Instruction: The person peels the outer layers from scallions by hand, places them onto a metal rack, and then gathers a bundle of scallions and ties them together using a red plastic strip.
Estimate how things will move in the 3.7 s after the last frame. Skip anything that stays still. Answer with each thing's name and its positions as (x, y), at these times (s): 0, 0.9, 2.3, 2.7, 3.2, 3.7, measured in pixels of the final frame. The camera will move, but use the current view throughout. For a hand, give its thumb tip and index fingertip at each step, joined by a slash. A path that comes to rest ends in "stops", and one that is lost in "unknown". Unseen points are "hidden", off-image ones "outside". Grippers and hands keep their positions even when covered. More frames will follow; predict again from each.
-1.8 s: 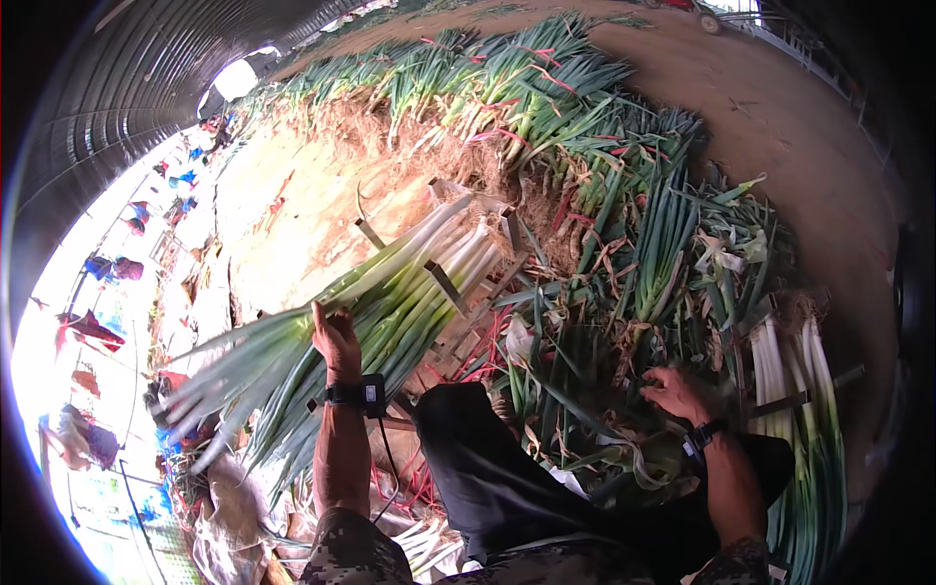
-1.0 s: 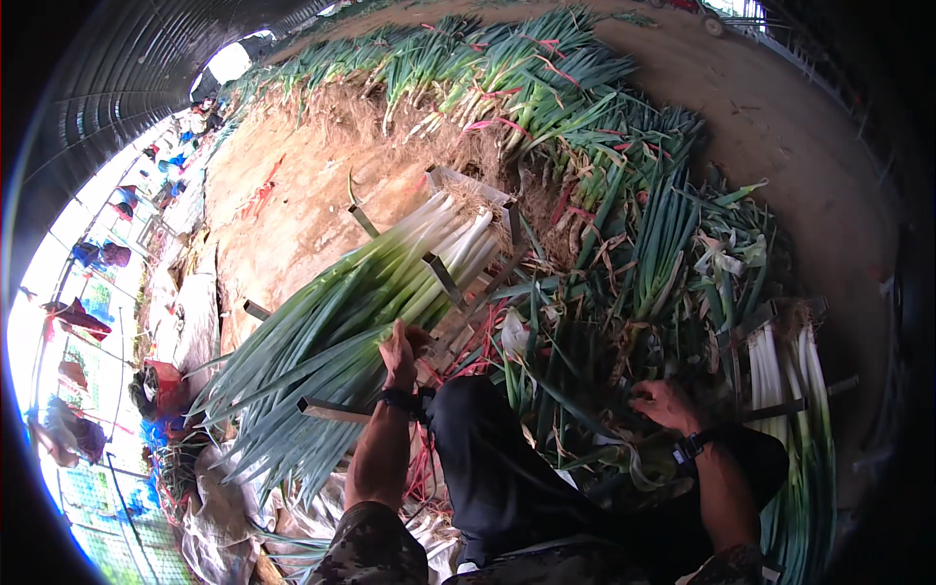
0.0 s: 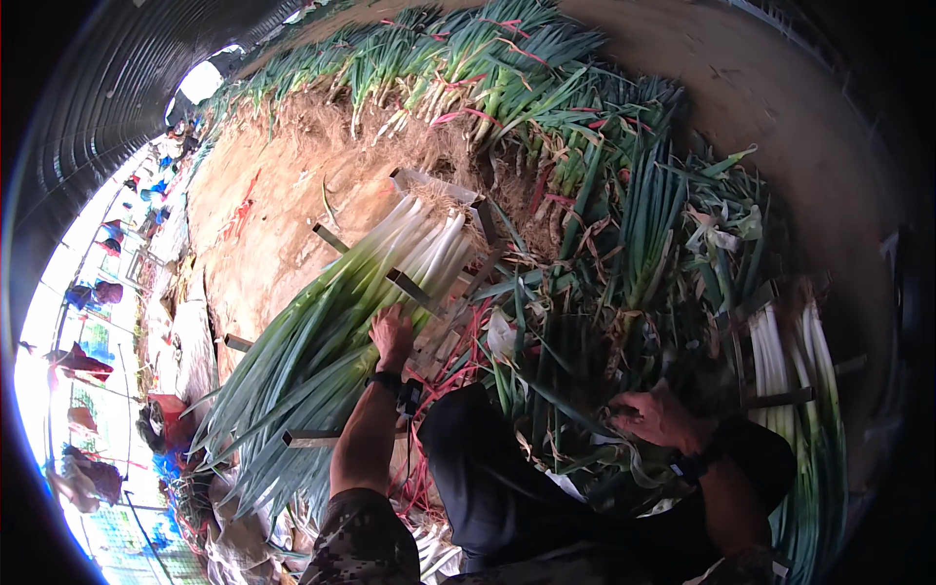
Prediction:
left hand: (407, 317)/(404, 305) (382, 312)/(378, 297) (413, 309)/(398, 301) (402, 295)/(392, 294) (409, 320)/(409, 312) (418, 312)/(412, 300)
right hand: (616, 423)/(617, 403) (611, 432)/(612, 415) (605, 439)/(606, 425) (599, 439)/(603, 425) (586, 433)/(591, 419) (584, 433)/(591, 419)

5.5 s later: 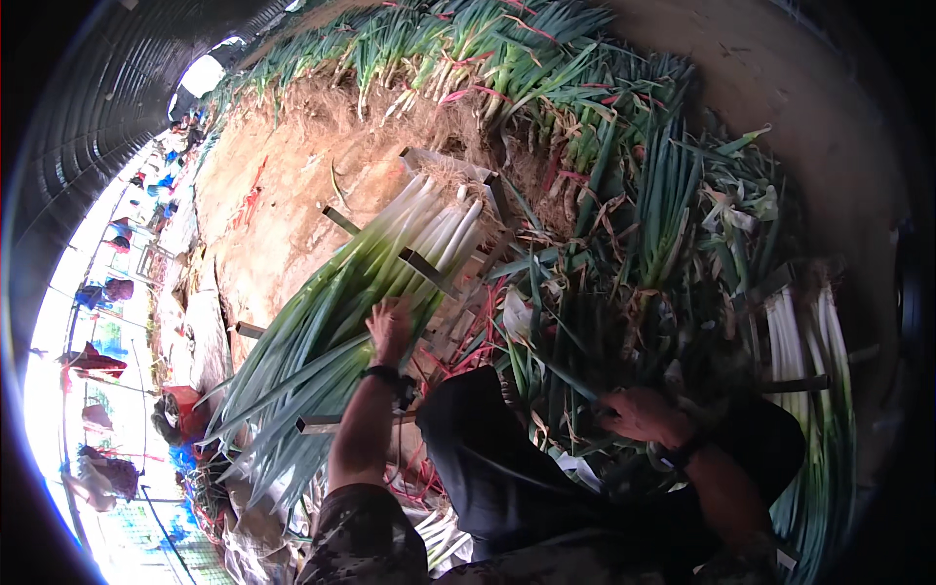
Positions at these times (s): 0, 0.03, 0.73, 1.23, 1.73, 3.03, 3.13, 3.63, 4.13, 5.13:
left hand: (409, 319)/(413, 296) (413, 319)/(416, 297) (394, 324)/(392, 309) (408, 316)/(406, 303) (400, 246)/(401, 238) (466, 234)/(463, 227) (465, 228)/(460, 221) (479, 196)/(479, 180) (456, 151)/(456, 142) (531, 229)/(548, 227)
right hand: (598, 422)/(604, 410) (599, 422)/(604, 410) (602, 426)/(607, 411) (607, 425)/(614, 412) (605, 424)/(606, 410) (610, 424)/(614, 409) (609, 425)/(612, 411) (620, 427)/(623, 417) (605, 425)/(607, 413) (611, 355)/(616, 352)

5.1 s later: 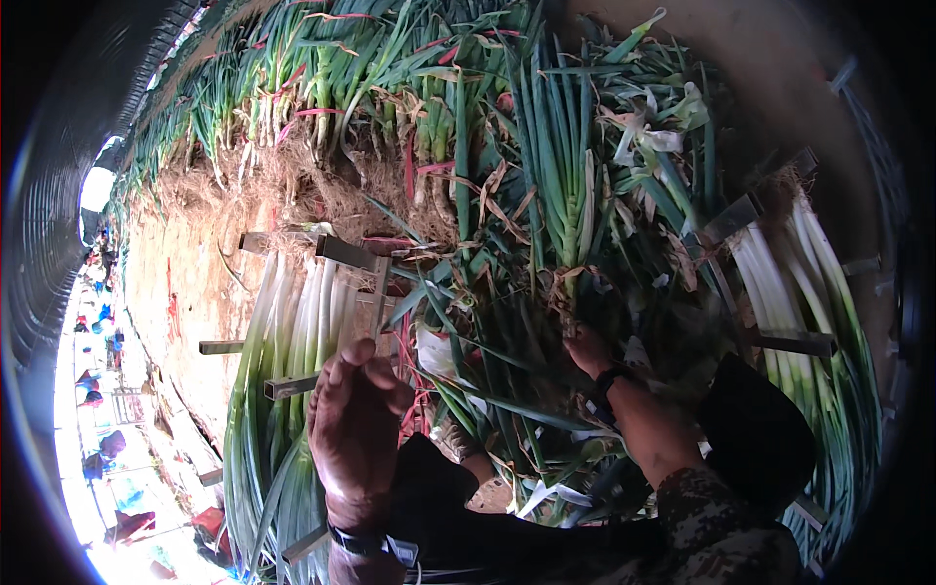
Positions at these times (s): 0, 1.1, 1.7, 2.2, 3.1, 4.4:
large scallion with thick green leaves: (567, 234) (431, 197) (360, 223) (338, 290) (515, 297) (465, 285)
left hand: (329, 373)/(358, 345) (392, 342)/(455, 303) (521, 358)/(522, 328) (258, 367)/(305, 279) (517, 370)/(526, 333) (470, 323)/(486, 296)
right hand: (563, 341)/(568, 333) (523, 434)/(529, 426) (570, 417)/(570, 398) (588, 419)/(581, 369) (561, 359)/(551, 345) (562, 350)/(543, 341)

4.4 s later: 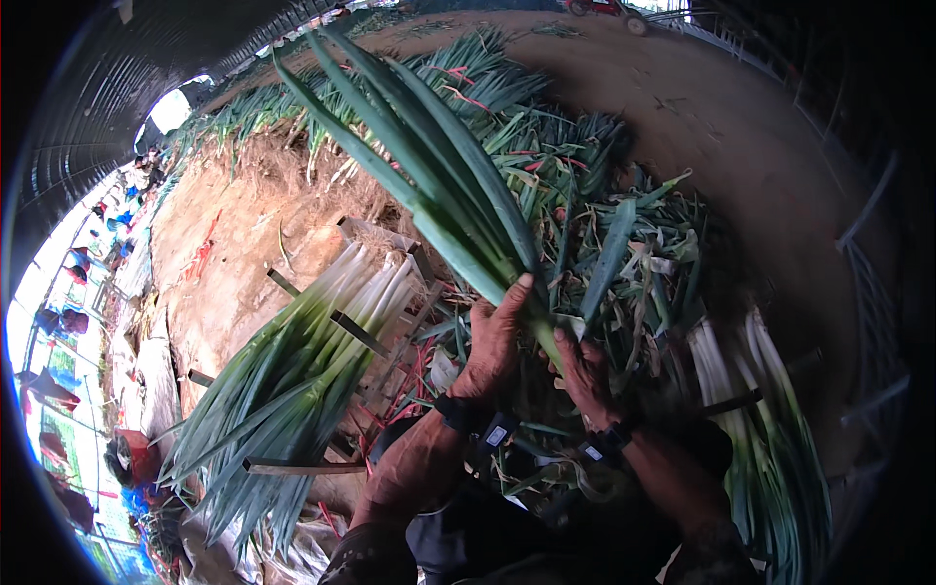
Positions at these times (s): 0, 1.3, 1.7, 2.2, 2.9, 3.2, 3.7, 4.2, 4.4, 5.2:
large scallion with thick green leaves: (515, 290) (394, 269) (401, 267) (351, 290) (373, 292) (341, 292) (372, 284) (332, 273) (353, 264) (421, 271)
scallion outer skin with leaf: (567, 331) (520, 396) (518, 408) (527, 408) (552, 467) (626, 449) hidden hidden hidden hidden
left hand: (529, 282)/(532, 286) (374, 256)/(401, 247) (398, 254)/(421, 265) (338, 266)/(356, 271) (364, 267)/(383, 274) (333, 267)/(352, 272) (351, 269)/(381, 267) (313, 266)/(344, 249) (317, 275)/(365, 243) (370, 267)/(422, 244)
right hand: (560, 331)/(547, 336) (536, 391)/(538, 371) (527, 414)/(526, 401) (542, 424)/(543, 397) (580, 489)/(568, 469) (649, 481)/(645, 463) (517, 397)/(523, 359) (578, 476)/(594, 466) (543, 434)/(544, 422) (532, 334)/(536, 328)

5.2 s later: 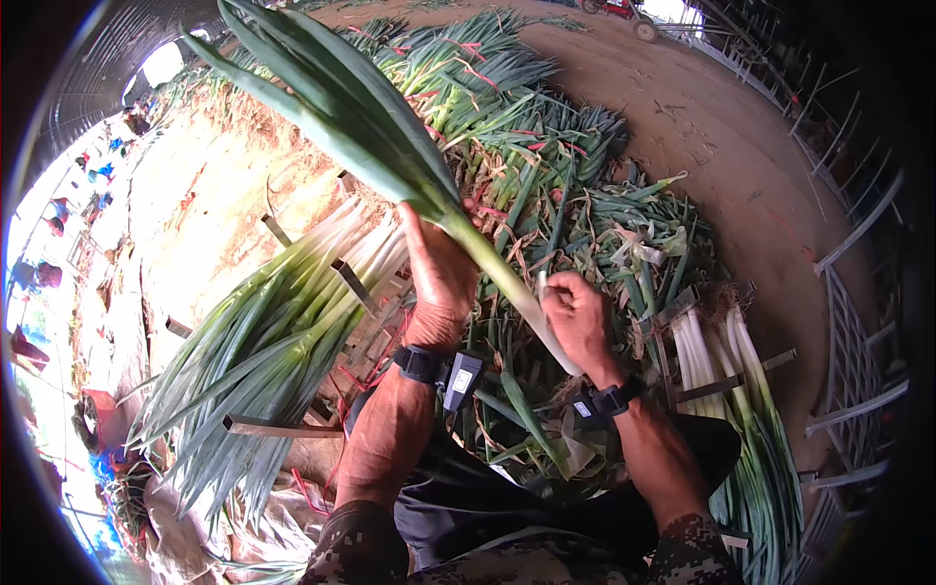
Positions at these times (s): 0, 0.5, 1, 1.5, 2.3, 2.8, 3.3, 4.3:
large scallion with thick green leaves: (446, 216) (366, 214) (376, 228) (380, 229) (353, 244) (444, 222) (573, 292) (781, 420)
left hand: (396, 205)/(448, 190) (319, 217)/(367, 193) (325, 223)/(370, 186) (331, 224)/(377, 190) (346, 218)/(363, 198) (408, 202)/(471, 208) (551, 263)/(550, 257) (549, 268)/(548, 266)
right hand: (543, 293)/(547, 288) (592, 366)/(590, 368) (546, 342)/(548, 329) (547, 341)/(548, 332) (542, 360)/(538, 337) (553, 355)/(550, 334) (578, 324)/(559, 275) (779, 438)/(792, 408)

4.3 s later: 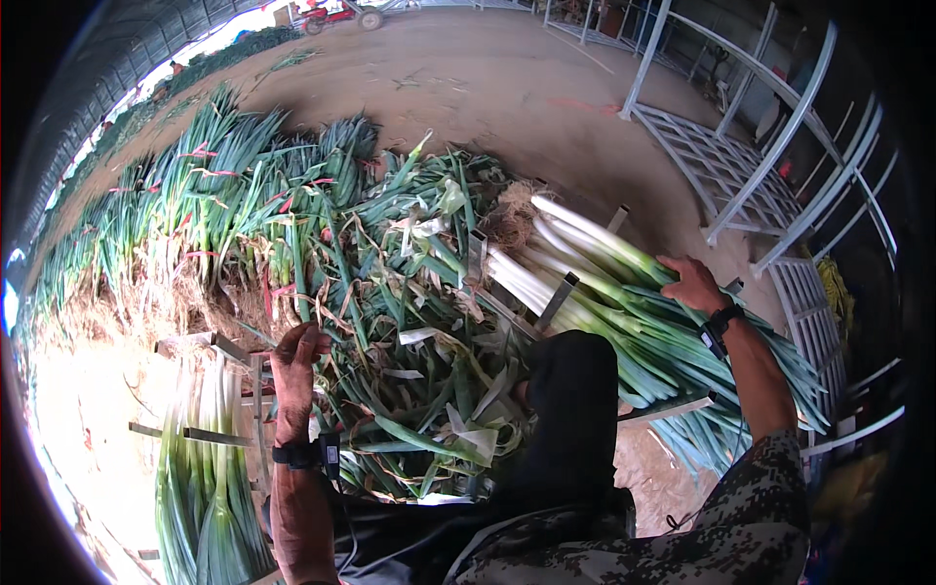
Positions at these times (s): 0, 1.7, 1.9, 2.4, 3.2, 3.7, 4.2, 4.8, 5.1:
large scallion with thick green leaves: (661, 273) (629, 269) stops
bunch of scallion leaves and peelings: (439, 417) (439, 417) (439, 417) (439, 417) (432, 446) (413, 430) (404, 420) (399, 421) (383, 211)
left hand: (312, 330)/(317, 324) (321, 334)/(328, 329) (321, 324)/(329, 318) (296, 340)/(302, 337) (419, 461)/(387, 491) (426, 443)/(428, 449) (388, 438)/(340, 434) (383, 439)/(380, 437) (341, 164)/(340, 152)
right hand: (670, 291)/(663, 257) (603, 241)/(598, 237) (571, 206)/(553, 198) (439, 266)/(425, 266) (465, 441)/(473, 429) (437, 438)/(435, 443) (458, 395)/(467, 392) (423, 443)/(420, 434) (456, 173)/(453, 171)

